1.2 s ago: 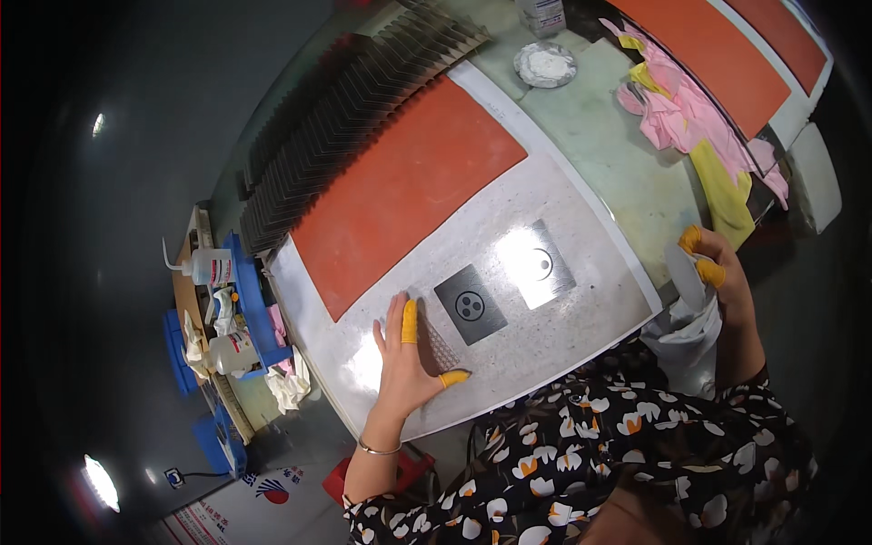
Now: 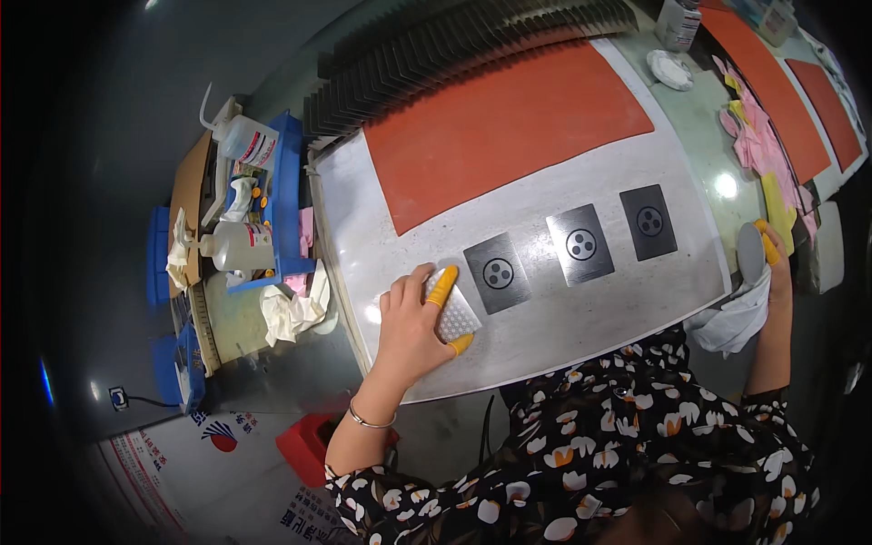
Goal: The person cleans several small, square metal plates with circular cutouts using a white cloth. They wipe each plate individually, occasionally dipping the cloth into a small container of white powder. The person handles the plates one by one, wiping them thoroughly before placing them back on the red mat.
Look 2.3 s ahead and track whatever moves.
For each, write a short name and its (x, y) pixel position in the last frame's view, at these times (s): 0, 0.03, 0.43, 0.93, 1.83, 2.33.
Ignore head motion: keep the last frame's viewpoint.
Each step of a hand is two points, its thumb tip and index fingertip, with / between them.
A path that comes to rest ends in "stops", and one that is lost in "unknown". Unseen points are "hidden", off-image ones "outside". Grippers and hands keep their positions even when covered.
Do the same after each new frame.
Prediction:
small metal plate with circular cutouts: (452, 311) (453, 309) (431, 295) (432, 287) (446, 282) (446, 282)
white cloth with grey pad: (736, 308) (736, 307) (737, 303) (734, 309) (697, 279) (724, 275)
left hand: (461, 339)/(440, 270) (461, 338)/(447, 271) (448, 330)/(414, 264) (453, 322)/(428, 274) (627, 334)/(623, 288) (608, 334)/(609, 296)
right hand: (759, 232)/(749, 230) (760, 232)/(750, 230) (762, 223)/(754, 222) (749, 236)/(741, 231) (623, 249)/(638, 233) (652, 282)/(660, 262)

